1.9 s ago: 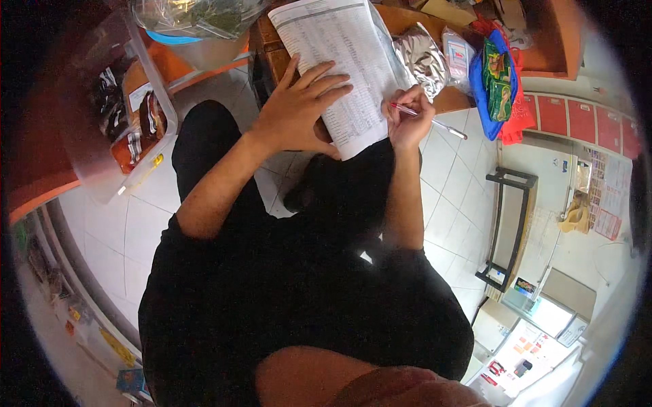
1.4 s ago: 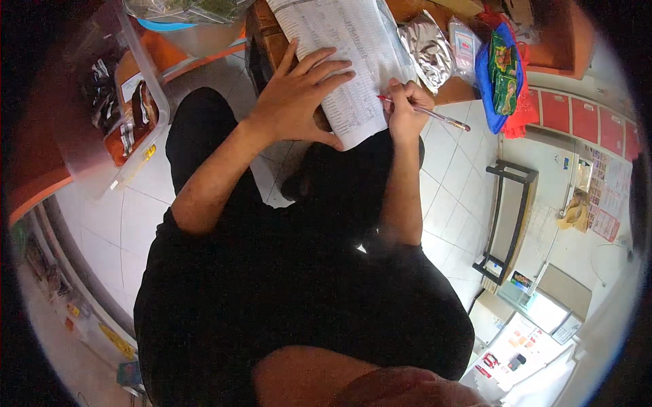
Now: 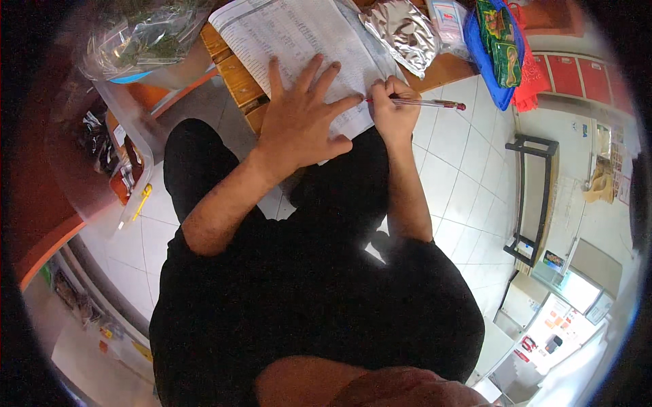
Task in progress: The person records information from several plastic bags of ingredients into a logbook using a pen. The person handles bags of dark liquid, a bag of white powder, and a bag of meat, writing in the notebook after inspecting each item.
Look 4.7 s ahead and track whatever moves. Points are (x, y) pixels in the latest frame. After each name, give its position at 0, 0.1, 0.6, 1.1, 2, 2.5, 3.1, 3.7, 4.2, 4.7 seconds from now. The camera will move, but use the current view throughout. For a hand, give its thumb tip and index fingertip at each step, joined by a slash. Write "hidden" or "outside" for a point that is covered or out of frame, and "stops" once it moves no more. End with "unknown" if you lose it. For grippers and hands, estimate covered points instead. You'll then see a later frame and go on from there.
red and clear pen: (416, 102) (414, 103) (412, 103) (416, 101) (410, 85) (348, 170) (306, 179) (327, 182) (298, 200) (265, 229)
white paper logbook: (304, 63) (301, 65) (301, 65) (301, 65) (298, 55) (294, 59) (254, 88) (256, 87) (232, 104) (205, 116)
labelled bag of tan paste: (122, 137) (122, 137) (122, 137) (122, 137) (122, 137) (122, 137) (122, 137) (122, 137) (114, 126) (169, 296)
left hand: (345, 133)/(356, 97) (341, 135)/(358, 95) (344, 137)/(358, 96) (344, 134)/(357, 96) (323, 148)/(342, 101) (260, 85)/(216, 45) (148, 122)/(157, 99) (116, 134)/(123, 136) (120, 133)/(114, 133) (156, 256)/(180, 228)
right hand: (376, 81)/(387, 101) (375, 81)/(384, 100) (372, 84)/(381, 101) (372, 84)/(382, 101) (395, 58)/(412, 52) (318, 126)/(338, 126) (275, 155)/(261, 125) (293, 145)/(298, 134) (255, 165)/(253, 154) (224, 205)/(226, 137)

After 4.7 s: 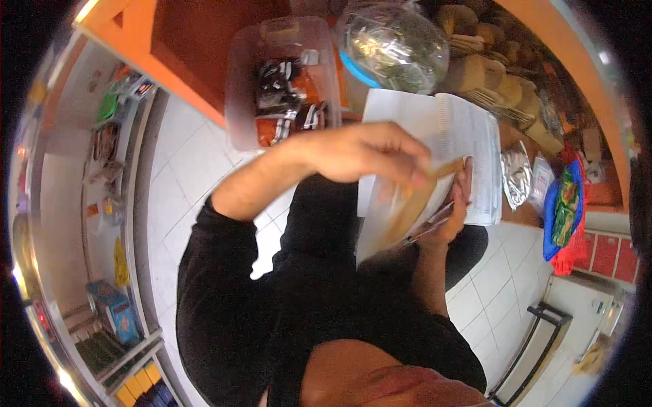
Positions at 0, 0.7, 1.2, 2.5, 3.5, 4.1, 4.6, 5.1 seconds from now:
red and clear pen: (430, 230) (513, 198) (502, 149) (498, 152) (508, 154) stops
white paper logbook: (436, 153) (427, 158) (431, 163) (433, 175) stops
labelled bag of tan paste: (410, 209) (518, 167) (522, 182) stops
left hand: (416, 186)/(418, 189) (453, 193)/(457, 152) (464, 214)/(468, 170) (457, 201)/(459, 171) stops
right hand: (414, 202)/(453, 172) (514, 176)/(529, 176) (488, 118)/(478, 111) (473, 131)/(475, 148) (485, 136)/(486, 150) stops

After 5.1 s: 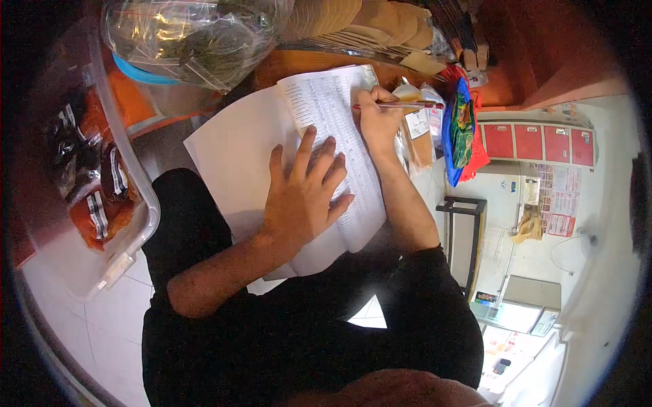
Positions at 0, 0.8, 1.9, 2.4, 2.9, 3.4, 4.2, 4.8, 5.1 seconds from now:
red and clear pen: (398, 105) (399, 105) (406, 109) (414, 107) (404, 103) (400, 103) stops
large labelled bag of dark liquid: hidden hidden hidden hidden hidden hidden (78, 150) (58, 111) (42, 176)
small bag of red-orange sauce: (99, 216) (99, 216) (99, 216) (99, 216) (99, 216) (80, 146) (119, 198) stops
small bag of dark brown sauce: (116, 173) (116, 173) (116, 173) (123, 167) (129, 162) (85, 85) (103, 165) stops
left hand: (346, 195)/(339, 159) (347, 195)/(339, 159) (345, 194)/(336, 158) (170, 175)/(150, 163) (123, 184)/(121, 148) (65, 107)/(64, 101) (84, 151)/(86, 134) unknown
right hand: (364, 90)/(370, 109) (364, 92)/(370, 111) (372, 90)/(377, 104) (381, 86)/(384, 96) (377, 83)/(376, 97) (375, 82)/(373, 93) (373, 81)/(373, 96) (372, 84)/(372, 98) (372, 80)/(368, 92)

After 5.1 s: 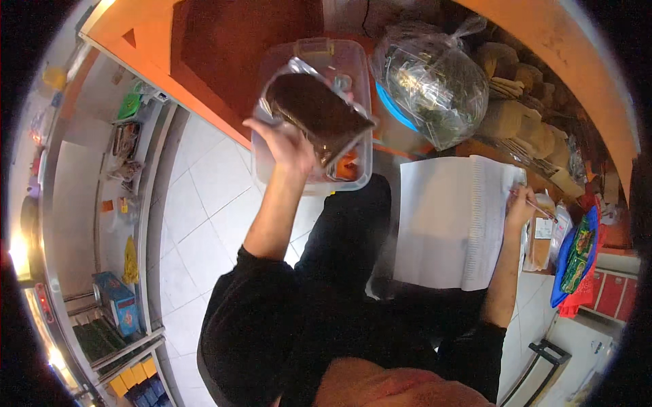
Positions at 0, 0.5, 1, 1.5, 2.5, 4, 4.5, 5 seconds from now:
red and clear pen: (534, 206) (526, 221) (515, 214) (509, 216) hidden (494, 272) (440, 293) (487, 263)
large labelled bag of dark liquid: (316, 114) (401, 178) (470, 179) (468, 177) (312, 149) (320, 160) stops
left hand: (262, 104)/(308, 83) (402, 175)/(414, 155) (454, 172)/(445, 140) (470, 195)/(462, 149) (315, 165)/(280, 126) (469, 250)/(474, 199) (432, 190)/(422, 161) (407, 178)/(403, 170)
right hand: (521, 181)/(517, 190) (517, 185)/(496, 183) (481, 203)/(483, 171) (481, 197)/(483, 169) (495, 178)/(506, 162) (493, 249)/(512, 251) (426, 282)/(437, 267) (469, 245)/(484, 235)

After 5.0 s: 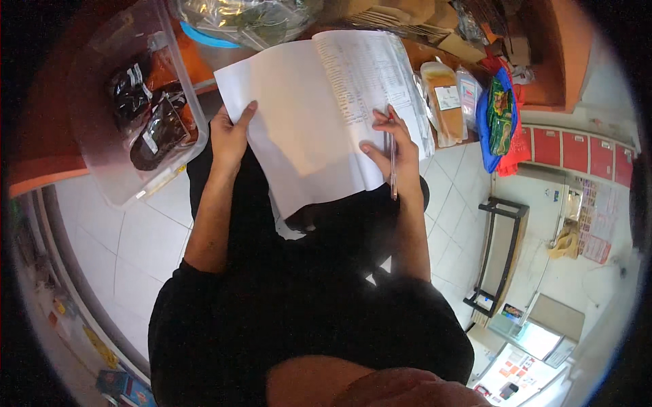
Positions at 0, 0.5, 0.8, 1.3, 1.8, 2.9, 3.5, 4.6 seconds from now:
red and clear pen: (392, 158) (396, 154) (438, 113) (424, 94) stops
left hand: (255, 104)/(249, 96) (364, 161)/(356, 117) (372, 165)/(361, 121) (368, 165)/(359, 123) (369, 165)/(359, 124) (366, 170)/(359, 125) (365, 170)/(359, 124) unknown
right hand: (361, 145)/(376, 128) (366, 147)/(379, 131) (409, 97)/(397, 97) (400, 69)/(399, 84) (403, 66)/(406, 84) (400, 78)/(409, 93) (398, 79)/(406, 94) (394, 78)/(405, 94)

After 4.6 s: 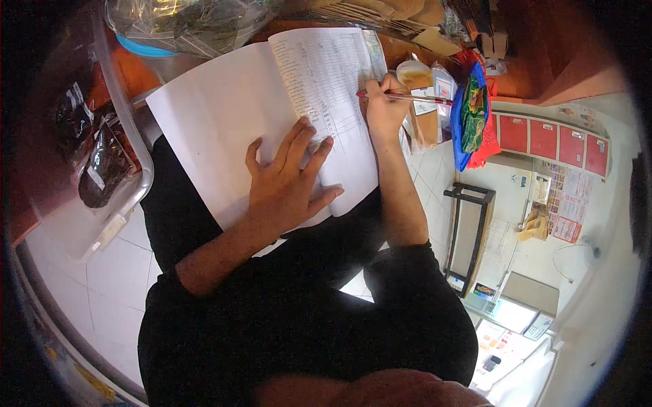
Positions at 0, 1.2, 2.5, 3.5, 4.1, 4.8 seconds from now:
red and clear pen: (405, 98) (404, 98) (410, 96) (415, 107) (416, 107) (410, 103)
large labelled bag of dark liquid: (103, 169) (103, 169) (103, 169) (108, 188) (100, 180) (100, 180)
crinkled bag of dark liquid: (70, 107) (70, 107) (70, 107) (70, 107) (70, 107) (80, 85)
right hand: (369, 79)/(381, 98) (368, 81)/(381, 98) (391, 76)/(393, 80) (385, 77)/(390, 83) (382, 74)/(385, 81) (378, 75)/(383, 81)

